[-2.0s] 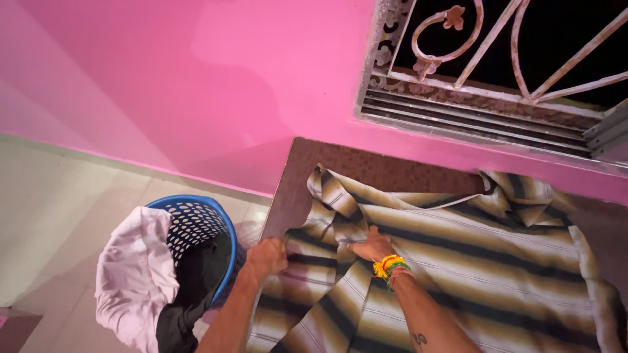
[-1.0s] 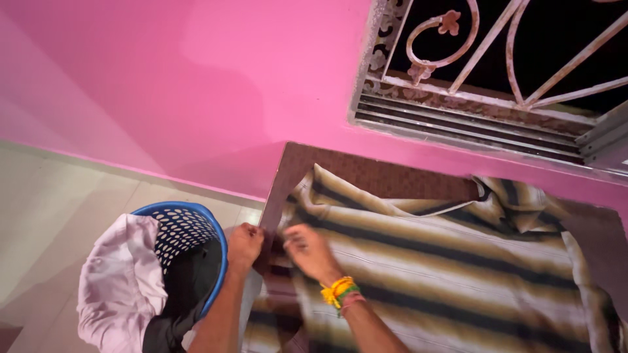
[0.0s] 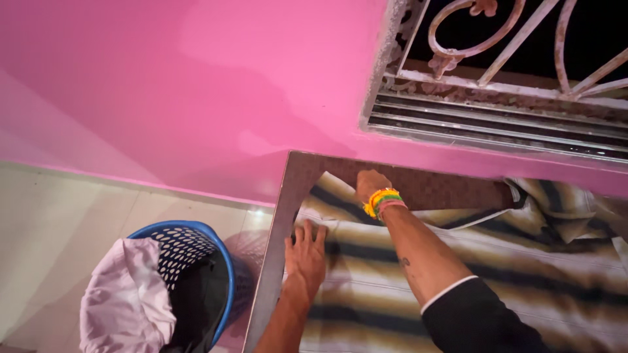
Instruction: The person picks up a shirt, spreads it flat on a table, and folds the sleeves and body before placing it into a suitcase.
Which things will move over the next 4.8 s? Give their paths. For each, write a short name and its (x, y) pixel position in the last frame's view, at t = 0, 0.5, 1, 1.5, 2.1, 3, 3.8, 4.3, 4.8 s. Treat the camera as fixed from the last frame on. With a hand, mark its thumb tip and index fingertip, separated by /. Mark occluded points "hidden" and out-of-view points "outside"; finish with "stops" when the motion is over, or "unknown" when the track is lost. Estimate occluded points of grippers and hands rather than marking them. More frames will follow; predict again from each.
brown, black and white striped shirt: (466, 299) (470, 286) (473, 294) (466, 304) (478, 315) (477, 327) (447, 329) (445, 332) (449, 335)
left hand: (317, 250)/(322, 223) (316, 247)/(318, 215) (284, 268)/(274, 261) (298, 302)/(286, 288) (315, 347)/(300, 323) outside/(304, 350) outside/(346, 339) outside/(345, 348) (398, 349)/(389, 306)
right hand: (362, 191)/(363, 186) (331, 237)/(335, 215) (354, 285)/(354, 262) (343, 343)/(343, 309) outside/(338, 327) outside/(334, 335) outside/(433, 351) outside (513, 349)/(520, 309)

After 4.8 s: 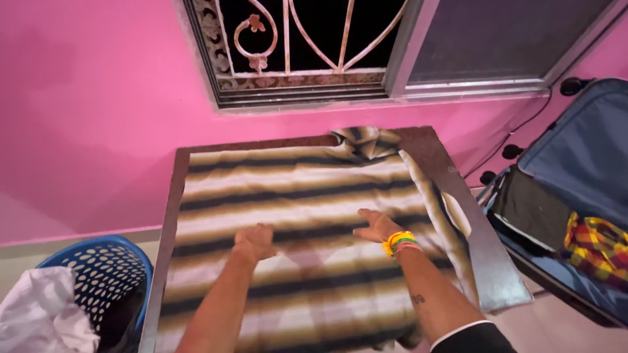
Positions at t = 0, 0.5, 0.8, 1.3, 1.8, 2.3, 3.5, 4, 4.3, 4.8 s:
brown, black and white striped shirt: (314, 238) (308, 230) (303, 234) (303, 232) (302, 228) (307, 205) (309, 196) (308, 191) (310, 207) (311, 228)
left hand: (276, 254)/(267, 230) (311, 205)/(314, 192) (323, 202)/(330, 177) (333, 191)/(334, 176) (338, 194)/(348, 176) (355, 187)/(348, 161) (339, 115)/(347, 129) (336, 89)/(337, 83) (301, 127)/(315, 131) (311, 202)/(309, 195)
right hand: (356, 233)/(361, 211) (354, 206)/(357, 190) (364, 197)/(369, 187) (375, 168)/(380, 148) (374, 174)/(379, 159) (385, 100)/(387, 96) (367, 112)/(364, 111) (346, 130)/(347, 116) (335, 143)/(329, 140) (322, 216)/(316, 212)

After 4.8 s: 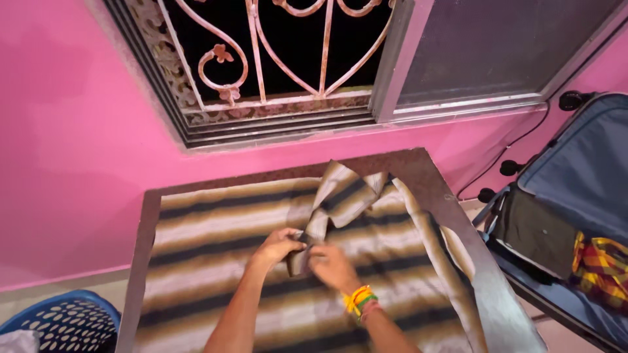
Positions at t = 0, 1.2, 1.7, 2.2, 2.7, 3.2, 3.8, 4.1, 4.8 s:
left hand: (304, 243)/(302, 234) (308, 250)/(308, 254) (304, 247)/(303, 253) (244, 273)/(239, 275) (229, 301)/(218, 290) (304, 217)/(285, 210) (327, 197)/(318, 203) (324, 186)/(320, 194) (317, 183)/(316, 179)
right hand: (316, 263)/(309, 257) (348, 247)/(333, 256) (327, 261)/(331, 263) (294, 266)/(293, 263) (320, 277)/(322, 277) (378, 211)/(380, 216) (377, 200)/(378, 203) (395, 196)/(397, 200) (403, 200)/(409, 197)

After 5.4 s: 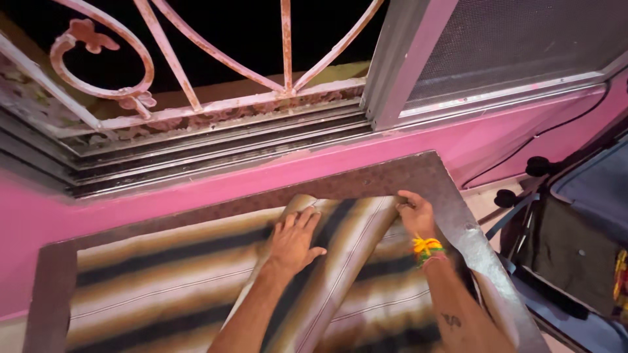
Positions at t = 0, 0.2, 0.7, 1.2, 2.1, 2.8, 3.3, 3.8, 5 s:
brown, black and white striped shirt: (280, 309) (279, 309) (282, 298) (282, 298) (317, 338) (308, 345) (284, 326) (267, 320) (263, 332)
left hand: (323, 255)/(317, 214) (323, 252)/(316, 214) (323, 240)/(306, 205) (329, 270)/(321, 228) outside/(333, 320) (284, 345)/(259, 302) outside/(230, 306) (237, 328)/(226, 293) outside/(258, 308)
right hand: (397, 202)/(401, 188) (362, 208)/(377, 190) (335, 217)/(353, 190) (357, 229)/(366, 200) (405, 327)/(401, 296) (382, 295)/(392, 246) (331, 285)/(334, 226) (321, 291)/(325, 237) (371, 352)/(359, 284)

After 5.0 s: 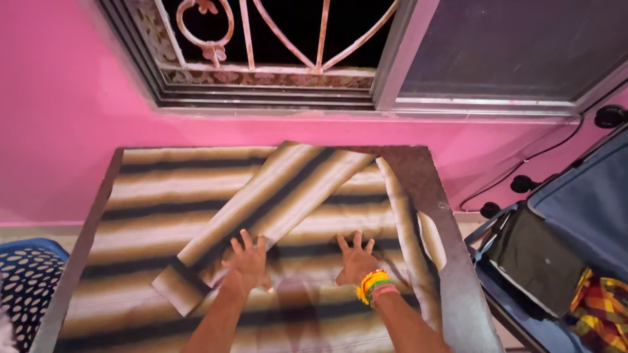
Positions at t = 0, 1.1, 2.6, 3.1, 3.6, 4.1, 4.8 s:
brown, black and white striped shirt: (260, 250) (255, 258) (268, 271) (271, 261) (265, 257) (272, 278) (278, 294)
left hand: (272, 292)/(260, 235) (276, 290)/(268, 230) outside/(306, 317) outside outside outside outside/(352, 341)
right hand: (339, 284)/(340, 234) (340, 280)/(346, 252) (400, 331)/(400, 311) (420, 350)/(439, 340) (407, 336)/(399, 332) outside/(386, 349) (387, 330)/(395, 329)

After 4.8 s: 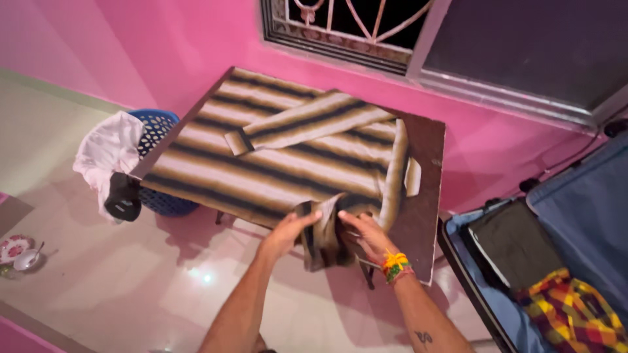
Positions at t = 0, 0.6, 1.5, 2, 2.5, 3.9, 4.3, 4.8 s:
brown, black and white striped shirt: (285, 157) (290, 160) (288, 156) (279, 154) (291, 165) (295, 172) (297, 172) (298, 167)
left hand: (318, 214)/(322, 213) (328, 190)/(330, 198) (320, 141)/(320, 141) (293, 114)/(291, 99) (262, 100)/(265, 107) (255, 126)/(255, 127) (262, 125)/(254, 108) (279, 125)/(284, 121)
right hand: (348, 213)/(356, 220) (358, 189)/(348, 189) (339, 153)/(337, 149) (299, 98)/(298, 104) (323, 178)/(330, 173) (305, 155)/(309, 157) (310, 156)/(316, 156) (305, 163)/(316, 154)

